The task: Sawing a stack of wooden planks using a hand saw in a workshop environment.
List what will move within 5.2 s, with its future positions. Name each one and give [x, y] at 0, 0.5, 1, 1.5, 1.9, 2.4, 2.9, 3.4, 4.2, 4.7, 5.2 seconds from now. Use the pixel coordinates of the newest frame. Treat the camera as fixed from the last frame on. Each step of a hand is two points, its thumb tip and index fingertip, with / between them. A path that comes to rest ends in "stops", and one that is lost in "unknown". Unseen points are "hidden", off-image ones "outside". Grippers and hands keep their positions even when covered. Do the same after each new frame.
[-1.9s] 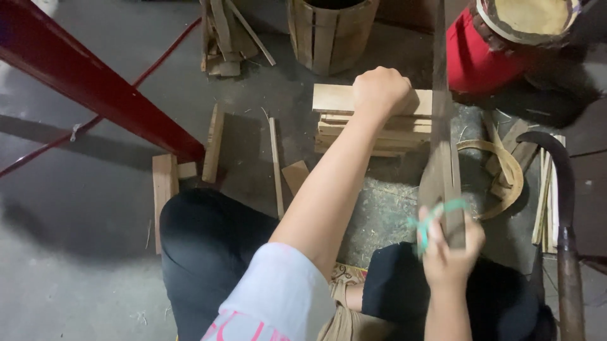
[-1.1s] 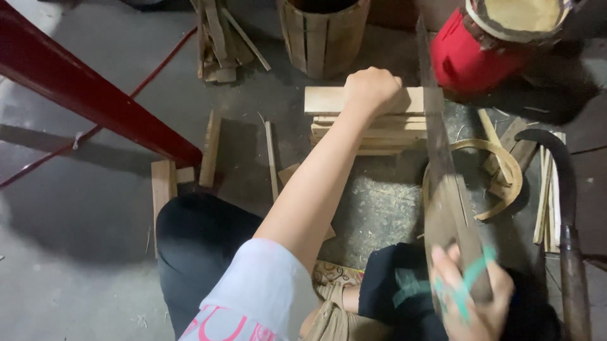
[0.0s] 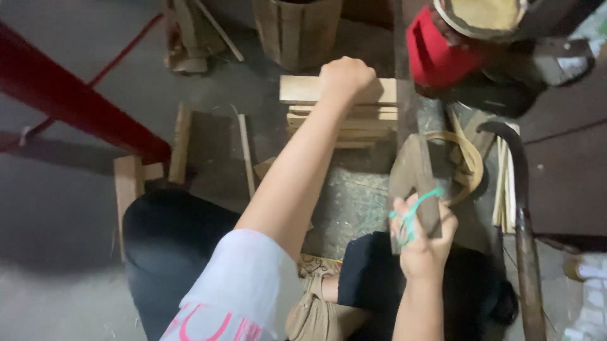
hand saw with wooden handle: [407, 109] [402, 115] [403, 172] [402, 121] [405, 129] [404, 181] [403, 97] [406, 117] [408, 118] [409, 117] [407, 127]
left hand: [365, 84]/[354, 86] [363, 76]/[351, 84] [362, 72]/[353, 82] [363, 78]/[354, 85] [363, 74]/[352, 84] [362, 79]/[352, 84] [362, 77]/[351, 85] [373, 88]/[364, 90] [379, 72]/[363, 90] [376, 78]/[364, 86] [373, 71]/[361, 83]
right hand: [405, 212]/[413, 212] [399, 218]/[415, 213] [393, 287]/[401, 293] [396, 222]/[411, 217] [400, 235]/[415, 227] [400, 306]/[403, 309] [398, 188]/[404, 180] [389, 217]/[394, 217] [382, 215]/[387, 220] [408, 199]/[404, 212] [403, 213]/[407, 219]

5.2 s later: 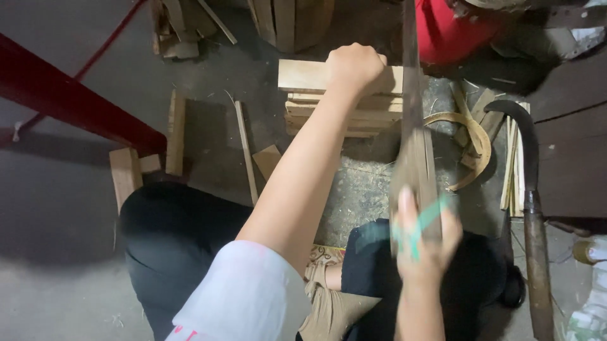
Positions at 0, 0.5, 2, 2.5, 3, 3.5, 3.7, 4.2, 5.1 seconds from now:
hand saw with wooden handle: [413, 112] [410, 158] [423, 161] [416, 87] [422, 76] [425, 135] [431, 156] [416, 132] [421, 98]
pale wooden plank with saw cut: [351, 78] [354, 79] [357, 75] [355, 82] [362, 82] [361, 86] [364, 83] [352, 80] [355, 85]
left hand: [376, 56]/[363, 70] [378, 60]/[366, 70] [381, 59]/[371, 69] [381, 63]/[369, 70] [384, 75]/[376, 76] [389, 79]/[377, 78] [388, 83]/[379, 82] [374, 62]/[364, 71] [379, 62]/[370, 73]
right hand: [408, 200]/[412, 207] [399, 268]/[399, 289] [425, 286]/[425, 315] [403, 167]/[409, 179] [424, 154]/[430, 166] [437, 249]/[432, 264] [445, 286]/[441, 298] [408, 234]/[425, 233] [413, 179]/[421, 180]

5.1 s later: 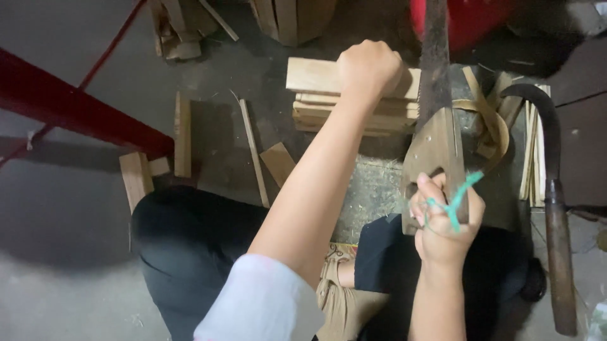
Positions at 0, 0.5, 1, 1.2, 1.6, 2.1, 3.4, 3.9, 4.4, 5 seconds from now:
hand saw with wooden handle: [435, 95] [436, 99] [426, 102] [428, 109] [432, 131] [427, 171] [433, 115] [430, 92] [434, 157] [425, 137]
left hand: [388, 55]/[378, 67] [385, 51]/[378, 60] [383, 53]/[374, 63] [380, 52]/[374, 63] [389, 53]/[375, 64] [387, 60]/[374, 64] [388, 67]/[380, 70] [389, 66]/[379, 75] [387, 53]/[377, 65] [385, 52]/[375, 60]
right hand: [426, 182]/[435, 184] [430, 200]/[458, 192] [407, 200]/[414, 207] [420, 206]/[432, 206] [428, 240]/[438, 238] [418, 303]/[431, 316] [424, 225]/[443, 220] [419, 196]/[423, 200] [433, 285]/[441, 303] [397, 244]/[405, 260]

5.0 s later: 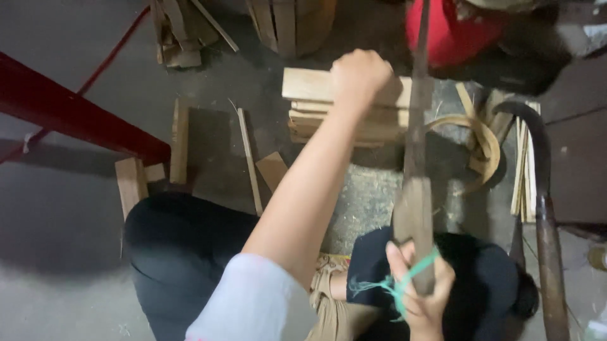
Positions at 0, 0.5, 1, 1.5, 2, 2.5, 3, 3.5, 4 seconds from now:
hand saw with wooden handle: [415, 147] [420, 96] [419, 105] [420, 170] [422, 161] [421, 95] [418, 136] [419, 171] [422, 90]
right hand: [391, 252]/[399, 267] [408, 187]/[409, 191] [413, 205]/[427, 199] [413, 290]/[425, 308] [409, 277]/[423, 279] [418, 184]/[422, 182] [409, 237]/[412, 244] [408, 298]/[417, 308] [416, 182]/[426, 191]

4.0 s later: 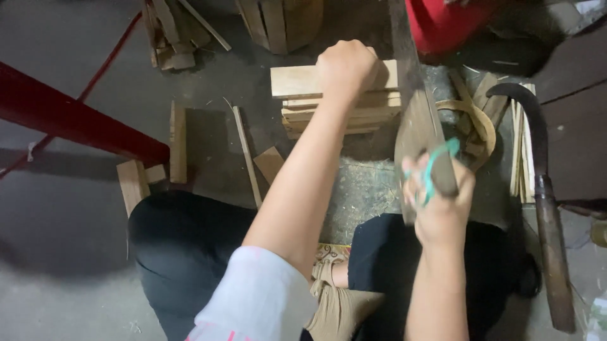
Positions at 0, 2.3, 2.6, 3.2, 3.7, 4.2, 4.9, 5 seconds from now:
hand saw with wooden handle: [411, 81] hidden [417, 133] [416, 103] [416, 90] [431, 126] [412, 106] [411, 84]
pale wooden plank with saw cut: [345, 78] [401, 65] [356, 87] [357, 86] [360, 85] [368, 89] [351, 87] [352, 84]
left hand: [363, 55]/[356, 67] [407, 56]/[403, 56] [376, 74]/[371, 77] [373, 63]/[369, 71] [383, 83]/[376, 83] [385, 72]/[381, 79] [375, 76]/[366, 81] [374, 76]/[366, 80]

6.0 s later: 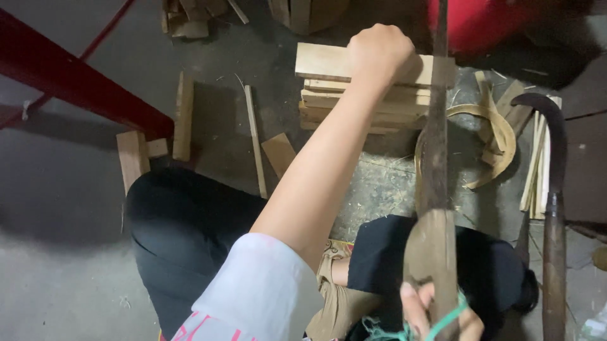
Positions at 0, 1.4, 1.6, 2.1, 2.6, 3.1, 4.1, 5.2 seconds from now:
hand saw with wooden handle: [434, 166] hidden [440, 202] [364, 223] [374, 211] [378, 218] [401, 192] [372, 212]
pale wooden plank with saw cut: [375, 66] [371, 72] [363, 76] [368, 83] [369, 83] [385, 81] [339, 220] [361, 80]
left hand: [398, 48]/[390, 54] [397, 50]/[384, 63] [390, 63]/[378, 70] [397, 55]/[380, 74] [420, 58]/[394, 52] [411, 104]/[415, 64] [378, 250]/[378, 193] [399, 99]/[386, 63]

